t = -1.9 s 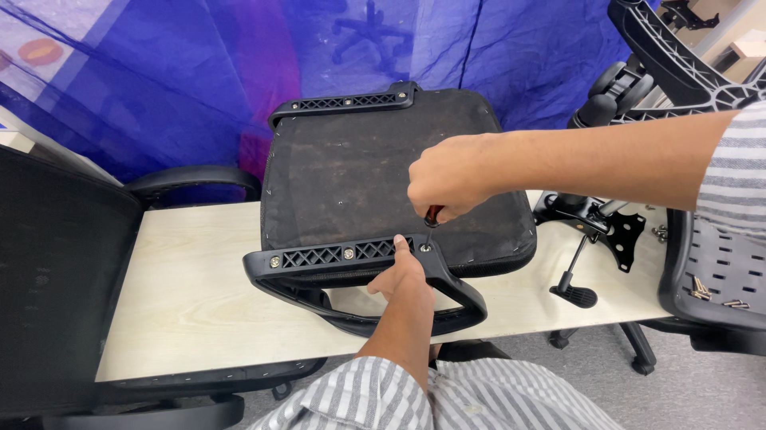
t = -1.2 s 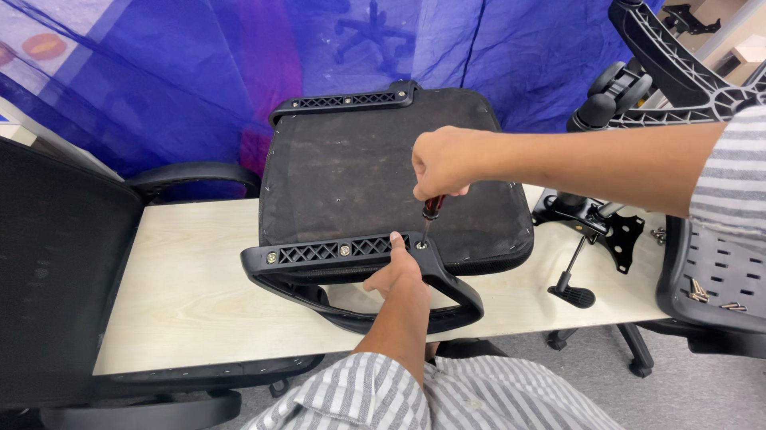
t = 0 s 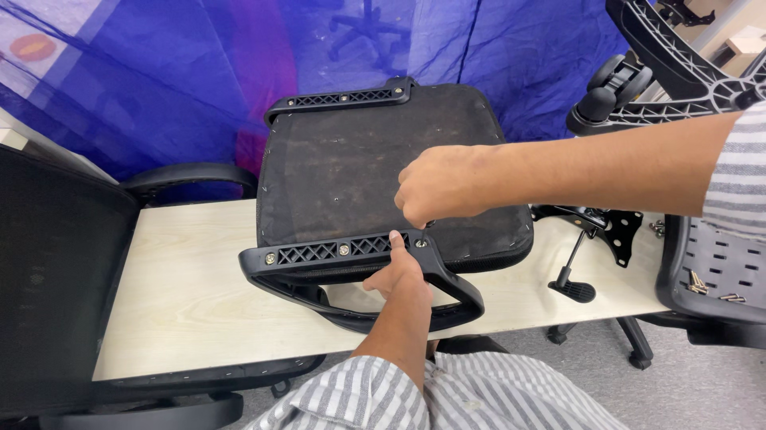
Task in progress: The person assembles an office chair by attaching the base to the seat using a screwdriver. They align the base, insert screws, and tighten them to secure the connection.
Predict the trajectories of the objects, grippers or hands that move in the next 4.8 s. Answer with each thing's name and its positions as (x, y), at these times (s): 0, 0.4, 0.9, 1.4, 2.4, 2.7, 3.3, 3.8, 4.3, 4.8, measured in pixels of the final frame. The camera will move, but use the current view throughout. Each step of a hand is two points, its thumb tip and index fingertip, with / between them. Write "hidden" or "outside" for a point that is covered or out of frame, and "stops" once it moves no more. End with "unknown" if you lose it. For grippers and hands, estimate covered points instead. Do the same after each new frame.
red and black screwdriver: (427, 225) (430, 208) (434, 207) (430, 206) (423, 197) (427, 206) (443, 201) stops
right hand: (440, 212)/(426, 225) (429, 199)/(437, 189) (436, 202)/(451, 204) (436, 215)/(432, 209) (405, 188)/(421, 164) (420, 199)/(434, 165) (459, 193)/(451, 162) (442, 192)/(452, 162) (450, 203)/(448, 165) (415, 216)/(447, 169)

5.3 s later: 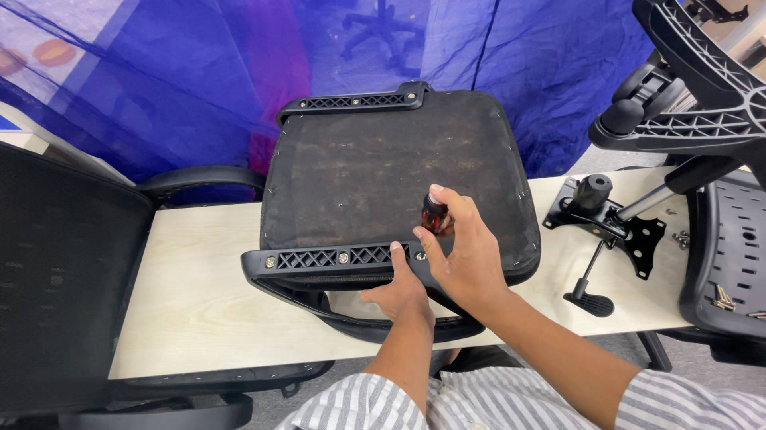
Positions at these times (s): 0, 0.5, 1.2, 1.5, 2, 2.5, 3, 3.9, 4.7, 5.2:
red and black screwdriver: (432, 219) (445, 215) (441, 206) (446, 208) (445, 213) (448, 210) (447, 207) (438, 210) (450, 207) (445, 203)
left hand: (398, 246)/(375, 286) (399, 243)/(375, 285) (398, 244)/(375, 288) (399, 244)/(376, 285) (406, 246)/(381, 296) (405, 244)/(385, 292) (426, 252)/(415, 250) (432, 255)/(429, 246) (439, 259)/(420, 241) (441, 257)/(416, 241)
right hand: (418, 232)/(438, 187) (438, 230)/(459, 178) (422, 223)/(451, 163) (428, 224)/(455, 164) (437, 233)/(443, 173) (435, 215)/(445, 165) (447, 209)/(454, 164) (425, 228)/(451, 169) (427, 226)/(457, 168) (434, 224)/(455, 157)

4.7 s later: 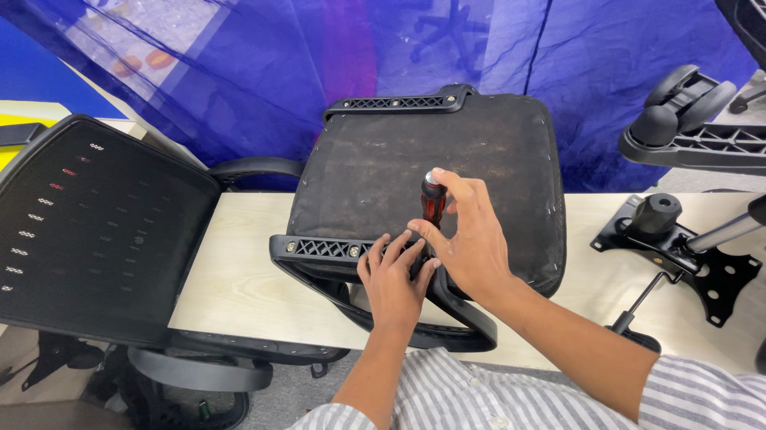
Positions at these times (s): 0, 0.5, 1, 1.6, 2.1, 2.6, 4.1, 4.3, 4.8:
right hand: (412, 228)/(438, 172) (421, 227)/(443, 161) (421, 232)/(428, 173) (421, 223)/(441, 159) (421, 229)/(440, 169) (414, 232)/(434, 173) (413, 231)/(430, 200) (419, 225)/(435, 190) (414, 226)/(427, 203)

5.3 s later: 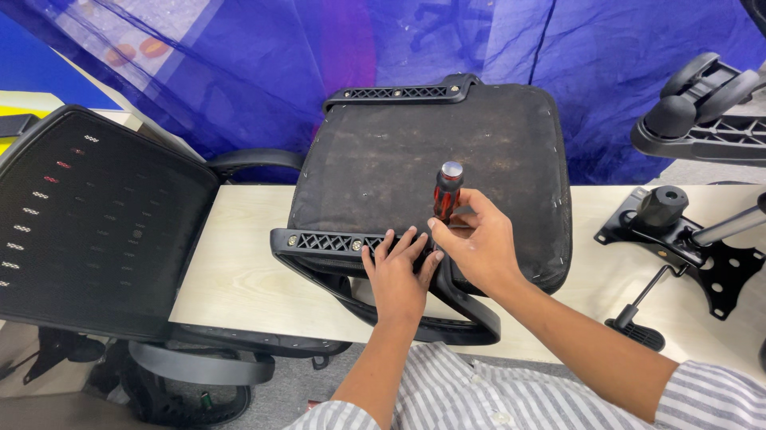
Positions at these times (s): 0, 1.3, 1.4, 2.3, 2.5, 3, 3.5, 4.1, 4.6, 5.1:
right hand: (435, 223)/(445, 203) (440, 227)/(436, 198) (447, 226)/(432, 193) (424, 227)/(430, 204) (423, 231)/(426, 209) (437, 228)/(419, 205) (430, 220)/(436, 208) (437, 229)/(432, 201) (440, 228)/(428, 195) (427, 221)/(430, 211)

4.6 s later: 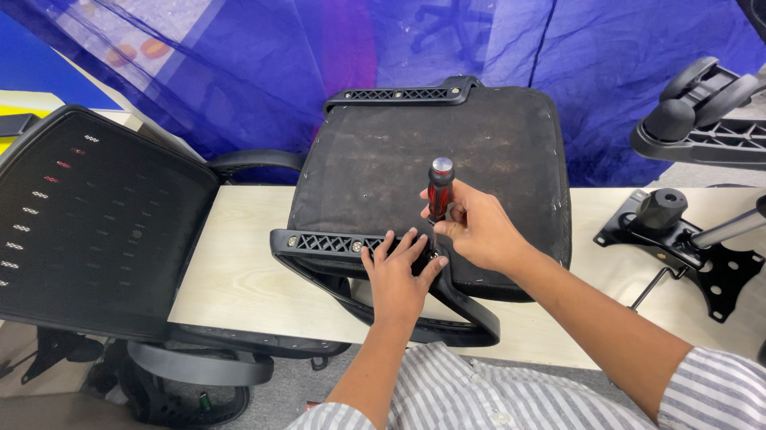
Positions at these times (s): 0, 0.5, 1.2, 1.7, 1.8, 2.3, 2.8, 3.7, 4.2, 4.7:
right hand: (440, 229)/(428, 195) (427, 221)/(430, 211) (428, 227)/(432, 200) (433, 224)/(424, 200) (444, 224)/(426, 201) (427, 220)/(436, 212) (436, 226)/(441, 206) (428, 219)/(431, 211) (428, 233)/(433, 206) (429, 238)/(423, 208)

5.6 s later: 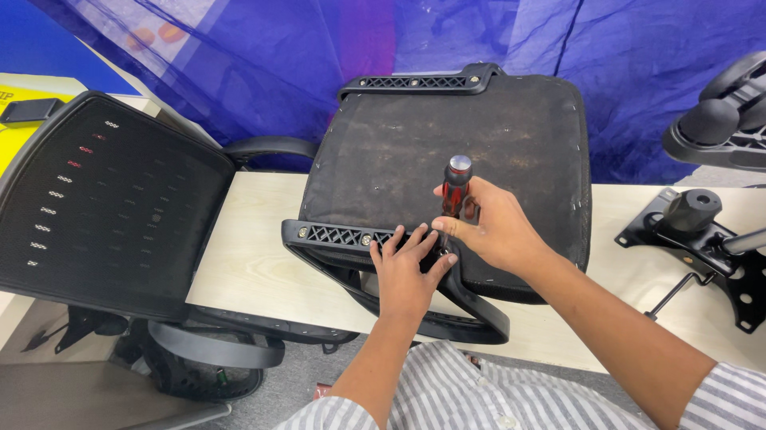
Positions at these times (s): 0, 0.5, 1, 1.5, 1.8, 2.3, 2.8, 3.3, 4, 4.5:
red and black screwdriver: (454, 199) (434, 202) (451, 193) (451, 194) (457, 186) (447, 188) (448, 192) (450, 193) (441, 193) (449, 192)
left hand: (455, 260)/(434, 236) (457, 261)/(435, 235) (458, 263)/(435, 237) (440, 268)/(436, 236) (413, 287)/(435, 236) (408, 268)/(428, 234) stops
right hand: (435, 226)/(444, 193) (426, 226)/(435, 202) (447, 217)/(441, 190) (435, 214)/(440, 193) (439, 211)/(449, 189) (439, 219)/(445, 187) (446, 220)/(435, 184) (428, 220)/(441, 196) (436, 220)/(440, 183) (427, 222)/(439, 191)

